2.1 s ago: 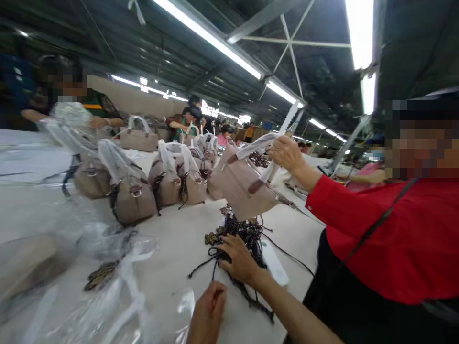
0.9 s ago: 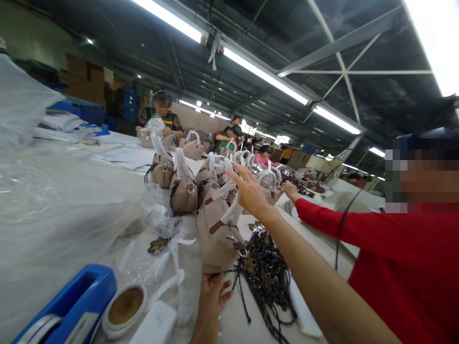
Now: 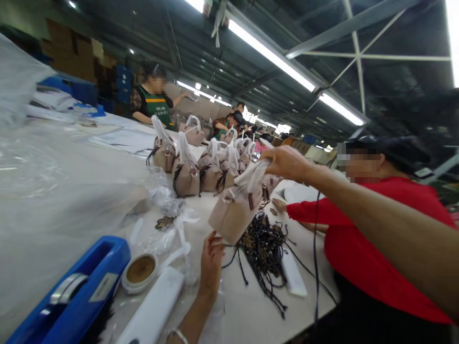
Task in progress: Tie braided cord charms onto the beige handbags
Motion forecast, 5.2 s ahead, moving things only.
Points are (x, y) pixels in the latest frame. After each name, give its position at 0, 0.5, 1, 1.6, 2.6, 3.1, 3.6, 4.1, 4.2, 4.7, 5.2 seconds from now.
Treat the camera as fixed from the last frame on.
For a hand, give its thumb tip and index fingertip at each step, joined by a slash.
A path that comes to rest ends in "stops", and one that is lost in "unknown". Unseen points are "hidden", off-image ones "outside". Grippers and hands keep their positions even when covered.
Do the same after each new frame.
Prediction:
beige handbag with white-wrapped handles: (235, 210) outside (274, 302) (268, 289) (276, 283) stops
left hand: (222, 243)/(216, 235) (227, 269)/(234, 265) (222, 268)/(230, 254) (194, 260)/(197, 272) (230, 314)/(233, 319) (231, 311)/(232, 312) (209, 253)/(211, 258) outside outside outside (279, 319)/(277, 304)
right hand: (262, 169)/(262, 165) (323, 214)/(319, 210) (289, 212)/(284, 210) (303, 230)/(307, 205) outside outside/(251, 341) outside outside outside outside outside

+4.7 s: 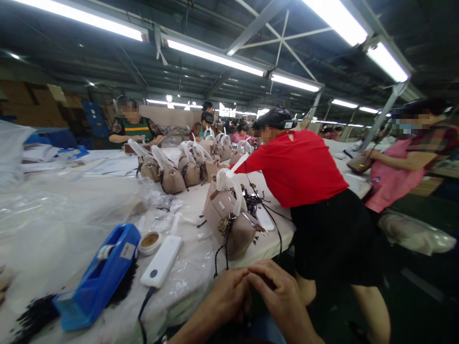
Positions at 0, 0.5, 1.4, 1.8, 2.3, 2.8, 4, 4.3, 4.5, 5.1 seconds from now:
left hand: (255, 275)/(254, 302) (227, 228)/(227, 222) (228, 227)/(226, 226) (228, 229)/(231, 222) (229, 221)/(228, 225) (224, 218)/(227, 220) (227, 225)/(225, 225) stops
right hand: (252, 274)/(247, 274) (266, 244)/(262, 248) (238, 225)/(238, 230) (240, 222)/(239, 226) (236, 222)/(236, 226) (233, 222)/(230, 223) (227, 223)/(226, 227) (232, 224)/(231, 229) stops

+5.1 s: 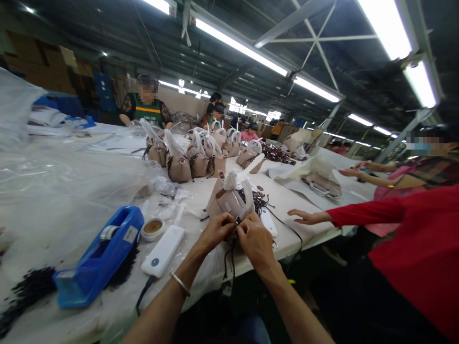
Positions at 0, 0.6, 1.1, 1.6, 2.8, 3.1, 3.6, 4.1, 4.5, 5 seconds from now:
left hand: (237, 225)/(235, 227) (236, 225)/(234, 227) (236, 226)/(232, 226) (235, 220)/(230, 221) (243, 214)/(242, 220) (236, 218)/(240, 218) (232, 222)/(234, 226) (236, 222)/(238, 224) (236, 224)/(237, 226) (243, 223)/(240, 226)
right hand: (241, 225)/(241, 232) (240, 227)/(239, 232) (241, 227)/(240, 232) (248, 220)/(246, 220) (251, 219)/(246, 218) (250, 222)/(246, 218) (245, 222)/(243, 221) (240, 230)/(243, 222) (239, 228)/(241, 220) (246, 223)/(250, 218)

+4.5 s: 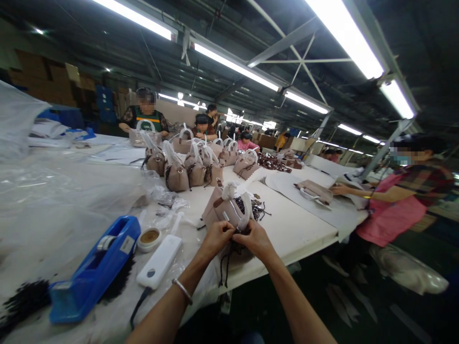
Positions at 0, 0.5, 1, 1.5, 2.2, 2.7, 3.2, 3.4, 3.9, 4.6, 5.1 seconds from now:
beige handbag with white-wrapped handles: (229, 220) (231, 221) (229, 219) (229, 219) (231, 225) (232, 226) (230, 230) stops
braided cord charm with metal flower: (233, 246) (237, 244) (235, 243) (233, 243) (230, 243) (230, 246) (222, 268) hidden hidden hidden hidden
left hand: (233, 232)/(233, 235) (239, 230)/(237, 234) (241, 226)/(235, 233) (237, 230)/(235, 231) (234, 221)/(239, 224) (239, 223)/(242, 228) (242, 234)/(245, 237) (239, 227)/(242, 229) (235, 226)/(235, 229) (234, 231)/(231, 233) (233, 231)/(230, 233)
right hand: (235, 236)/(237, 228) (242, 230)/(246, 225) (242, 228)/(236, 223) (238, 229)/(236, 231) (245, 225)/(239, 221) (245, 223)/(243, 225) (251, 222)/(251, 224) (257, 220)/(257, 223) (240, 233)/(237, 233) (238, 232)/(234, 233) (237, 232)/(233, 233)

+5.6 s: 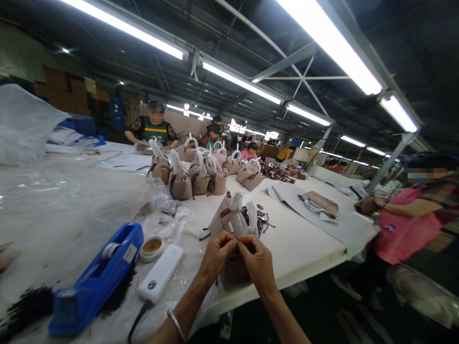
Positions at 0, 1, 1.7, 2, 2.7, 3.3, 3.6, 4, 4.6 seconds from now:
beige handbag with white-wrapped handles: (233, 237) (237, 239) (255, 180) (242, 176) (239, 179) stops
braided cord charm with metal flower: hidden (231, 251) (232, 181) stops
pile of dark braided cord charms: (261, 220) (261, 220) (261, 220) (261, 220) (241, 216) (256, 222) (259, 224) stops
translucent white plastic wrapping scraps: hidden hidden hidden hidden hidden hidden hidden (204, 217) (213, 227)
left hand: (238, 241)/(235, 248) (228, 235)/(228, 235) (215, 241)/(218, 230) (214, 242)/(215, 229) (194, 224)/(190, 221) (195, 222)/(194, 219) (210, 225)/(208, 217) (202, 221)/(200, 215) (217, 227)/(218, 229)
right hand: (241, 243)/(238, 242) (247, 257)/(252, 241) (261, 177)/(264, 181) (247, 173)/(252, 166) (210, 236)/(207, 228) (244, 229)/(240, 227) unknown

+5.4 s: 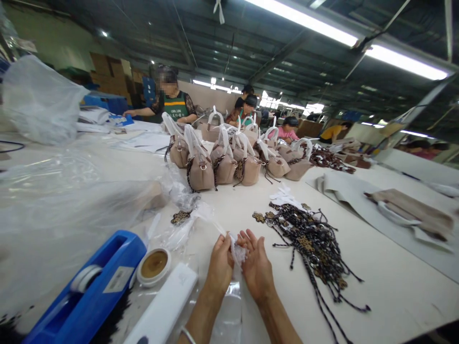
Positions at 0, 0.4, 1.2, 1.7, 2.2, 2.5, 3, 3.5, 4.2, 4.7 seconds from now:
translucent white plastic wrapping scraps: (236, 249) (234, 252) (245, 253) (250, 259) (251, 259) (255, 257) (255, 256) (252, 247) (248, 245) (236, 233)
left hand: (232, 233)/(232, 236) (228, 235)/(231, 236) (239, 235)/(241, 238) (244, 240)/(245, 241) (249, 242)/(249, 243) (255, 248)/(256, 249) (257, 247)/(259, 254) (256, 245)/(255, 247) (244, 238)/(245, 252) (228, 232)/(227, 239)
right hand: (261, 238)/(244, 228) (260, 231)/(251, 222) (262, 262)/(262, 259) (261, 260)/(254, 258) (274, 254)/(266, 249) (273, 246)/(263, 238) (277, 243)/(268, 236) (253, 219)/(249, 234) (247, 225)/(248, 235) (243, 213)/(242, 215)

